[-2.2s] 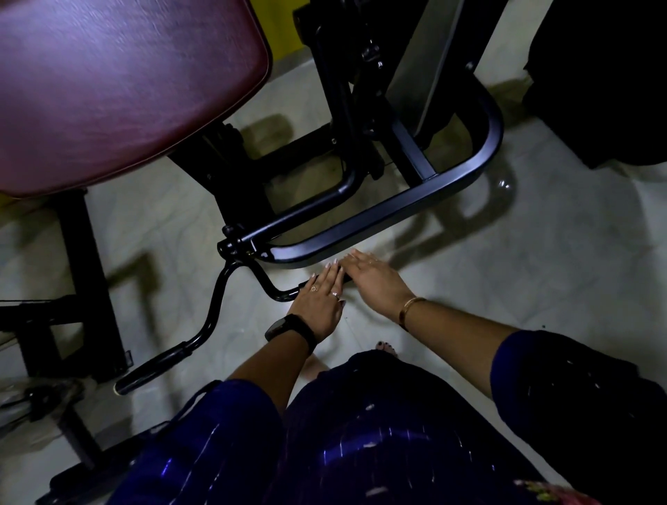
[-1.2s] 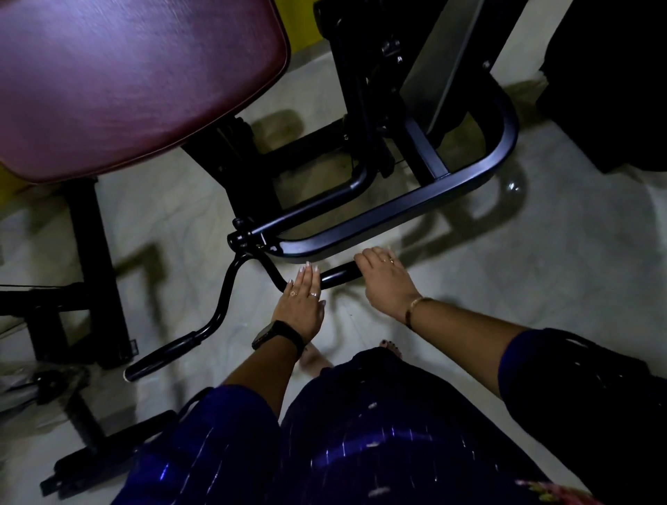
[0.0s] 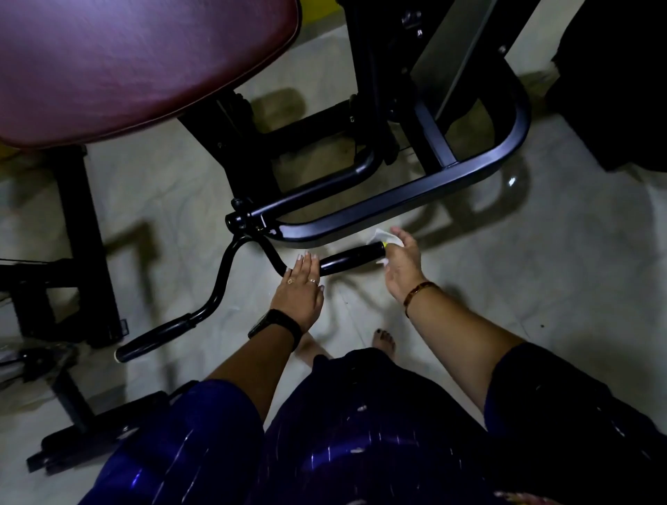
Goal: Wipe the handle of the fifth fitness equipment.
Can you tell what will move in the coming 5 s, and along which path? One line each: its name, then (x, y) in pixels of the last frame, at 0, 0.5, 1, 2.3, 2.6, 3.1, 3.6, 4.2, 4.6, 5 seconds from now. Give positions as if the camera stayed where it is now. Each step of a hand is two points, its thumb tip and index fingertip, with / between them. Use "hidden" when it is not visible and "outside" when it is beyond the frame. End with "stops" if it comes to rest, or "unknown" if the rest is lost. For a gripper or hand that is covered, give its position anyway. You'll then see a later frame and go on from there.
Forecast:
small white cleaning wipe: (386, 239) (355, 255) hidden hidden hidden (312, 262) (343, 254) (378, 245) (392, 248) (369, 224)
left hand: (319, 281)/(312, 251) (320, 282)/(313, 250) (317, 278)/(311, 251) (299, 284)/(286, 254) (298, 283)/(285, 255) (300, 283)/(285, 255) (300, 281)/(285, 256) (336, 277)/(331, 242) (338, 263)/(333, 244) (327, 226)/(336, 233)
right hand: (383, 250)/(388, 229) (332, 275)/(319, 246) (347, 260)/(342, 239) (316, 263)/(307, 254) (322, 271)/(312, 263) (307, 263)/(310, 259) (332, 267)/(321, 259) (370, 264)/(372, 239) (397, 244)/(392, 235) (379, 228)/(373, 215)

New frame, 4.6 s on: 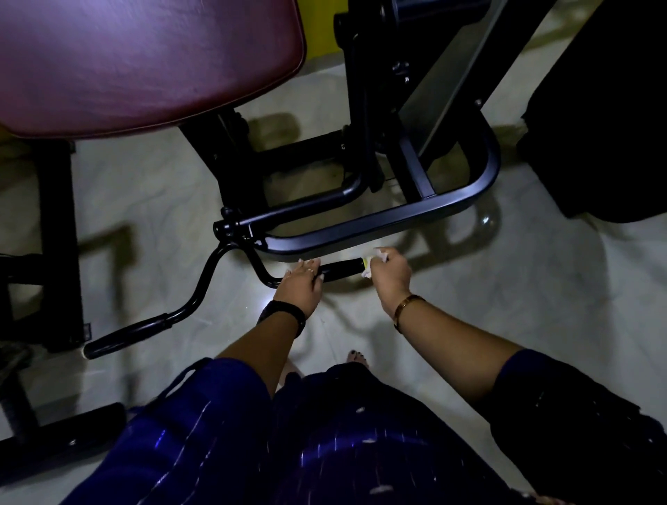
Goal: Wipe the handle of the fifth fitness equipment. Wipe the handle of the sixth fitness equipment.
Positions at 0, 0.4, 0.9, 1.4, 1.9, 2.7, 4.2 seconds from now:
small white cleaning wipe: (371, 264) (351, 239) (316, 221) (233, 212) (57, 282) outside (42, 316)
left hand: (319, 274)/(316, 256) (313, 237)/(320, 245) (309, 238)/(308, 228) (223, 231)/(217, 211) (36, 313)/(36, 285) outside (16, 321)/(25, 299)
right hand: (376, 261)/(372, 252) (360, 244)/(356, 231) (323, 224)/(322, 213) (255, 213)/(251, 203) (88, 269)/(85, 251) (30, 358)/(6, 359) (38, 313)/(32, 306)

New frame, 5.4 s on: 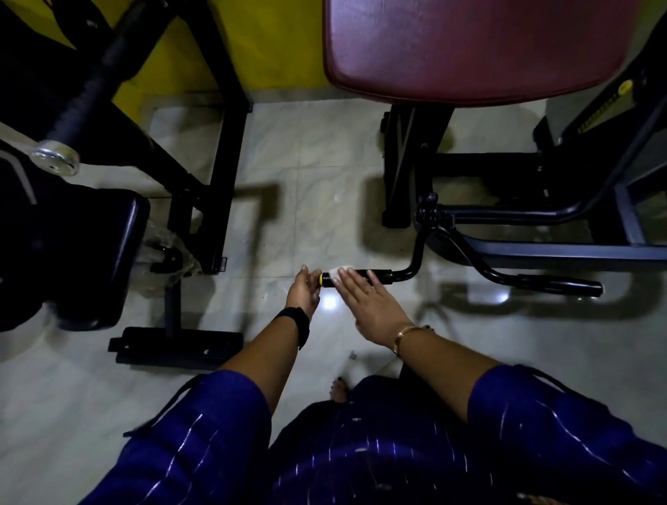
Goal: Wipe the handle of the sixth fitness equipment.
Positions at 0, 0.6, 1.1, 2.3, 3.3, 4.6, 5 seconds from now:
small white cleaning wipe: (339, 274) (347, 272) (344, 270) (375, 274) (345, 276) (334, 280) (322, 274)
left hand: (307, 268)/(319, 274) (331, 290)/(323, 267) (328, 305)/(322, 263) (330, 300)/(324, 258) (328, 300)/(324, 259) (302, 262)/(319, 265) (287, 258)/(309, 268)
right hand: (364, 310)/(340, 274) (373, 315)/(349, 276) (367, 318)/(345, 274) (389, 308)/(377, 265) (366, 313)/(345, 273) (339, 294)/(336, 267) (330, 302)/(326, 288)

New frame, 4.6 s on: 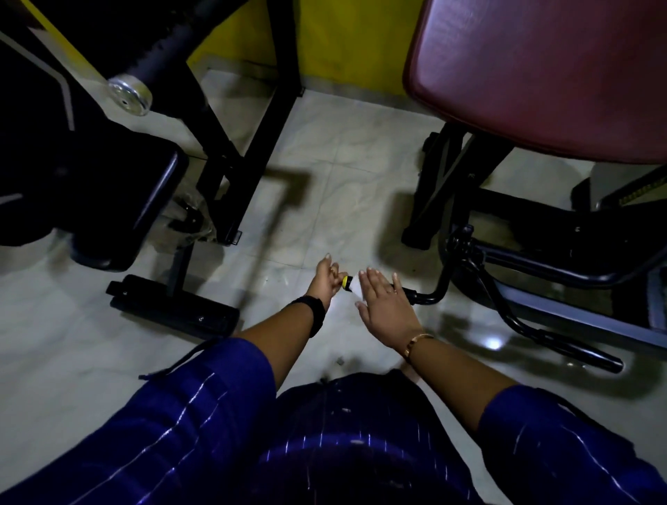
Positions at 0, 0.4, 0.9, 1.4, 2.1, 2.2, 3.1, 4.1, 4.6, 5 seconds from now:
small white cleaning wipe: (357, 285) (348, 277) (353, 279) (357, 281) (377, 292) (400, 298) (369, 328) (365, 300) (368, 299) (409, 299)
left hand: (331, 259)/(346, 266) (318, 252)/(334, 267) (321, 252)/(336, 268) (337, 257)/(348, 268) (357, 286)/(358, 264) (352, 292)/(358, 265) (341, 305)/(354, 270) stops
right hand: (360, 301)/(363, 273) (349, 306)/(347, 291) (354, 295)/(353, 275) (361, 282)/(364, 279) (385, 304)/(384, 283) (405, 311)/(409, 290) (369, 324)/(366, 320) (368, 319)/(368, 300) (370, 314)/(369, 299) (409, 302)/(405, 302)

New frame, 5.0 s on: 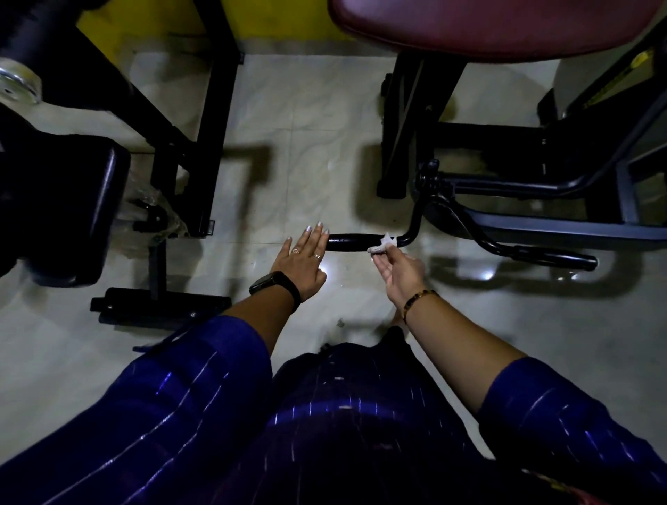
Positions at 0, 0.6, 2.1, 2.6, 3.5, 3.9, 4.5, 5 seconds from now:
small white cleaning wipe: (382, 245) (366, 240) hidden hidden hidden (343, 236) (346, 238) (349, 239)
left hand: (319, 266)/(324, 227) (317, 266)/(324, 227) (288, 231)/(303, 232) (291, 228)/(302, 233) (295, 224)/(306, 235) (323, 255)/(317, 226) (317, 266)/(317, 223) (318, 265)/(319, 220)
right hand: (383, 248)/(379, 249) (377, 249)/(370, 238) (315, 250)/(306, 249) (328, 252)/(322, 248) (317, 252)/(307, 239) (335, 253)/(351, 240) (332, 267)/(326, 231) (351, 283)/(360, 233)

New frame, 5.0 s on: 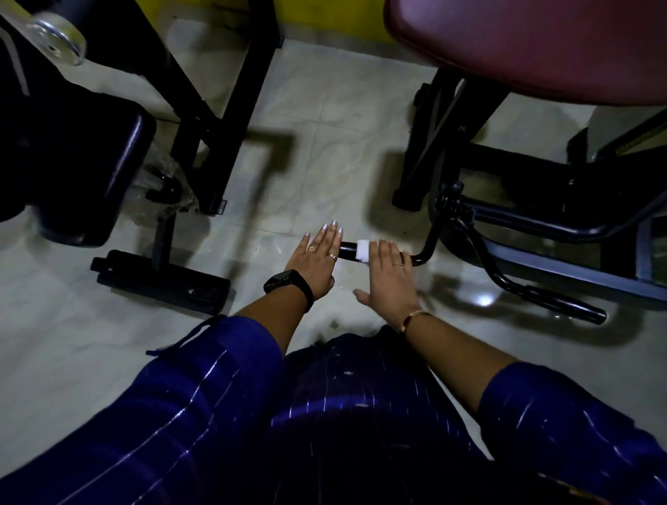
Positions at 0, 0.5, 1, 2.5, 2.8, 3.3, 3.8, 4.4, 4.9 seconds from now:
small white cleaning wipe: (363, 250) (372, 247) (342, 250) hidden (355, 247) (358, 251) (361, 255) (378, 256) (356, 248)
left hand: (328, 270)/(336, 226) (325, 269)/(338, 226) (325, 271)/(336, 227) (326, 268)/(331, 227) (327, 262)/(327, 225) (328, 249)/(323, 227) (334, 268)/(343, 229) stops
right hand: (356, 293)/(375, 246) (363, 270)/(377, 249) (339, 280)/(347, 236) (351, 289)/(345, 247) (356, 269)/(364, 232) (327, 270)/(333, 233) (356, 294)/(374, 253) (383, 289)/(392, 251) (372, 268)/(374, 239)

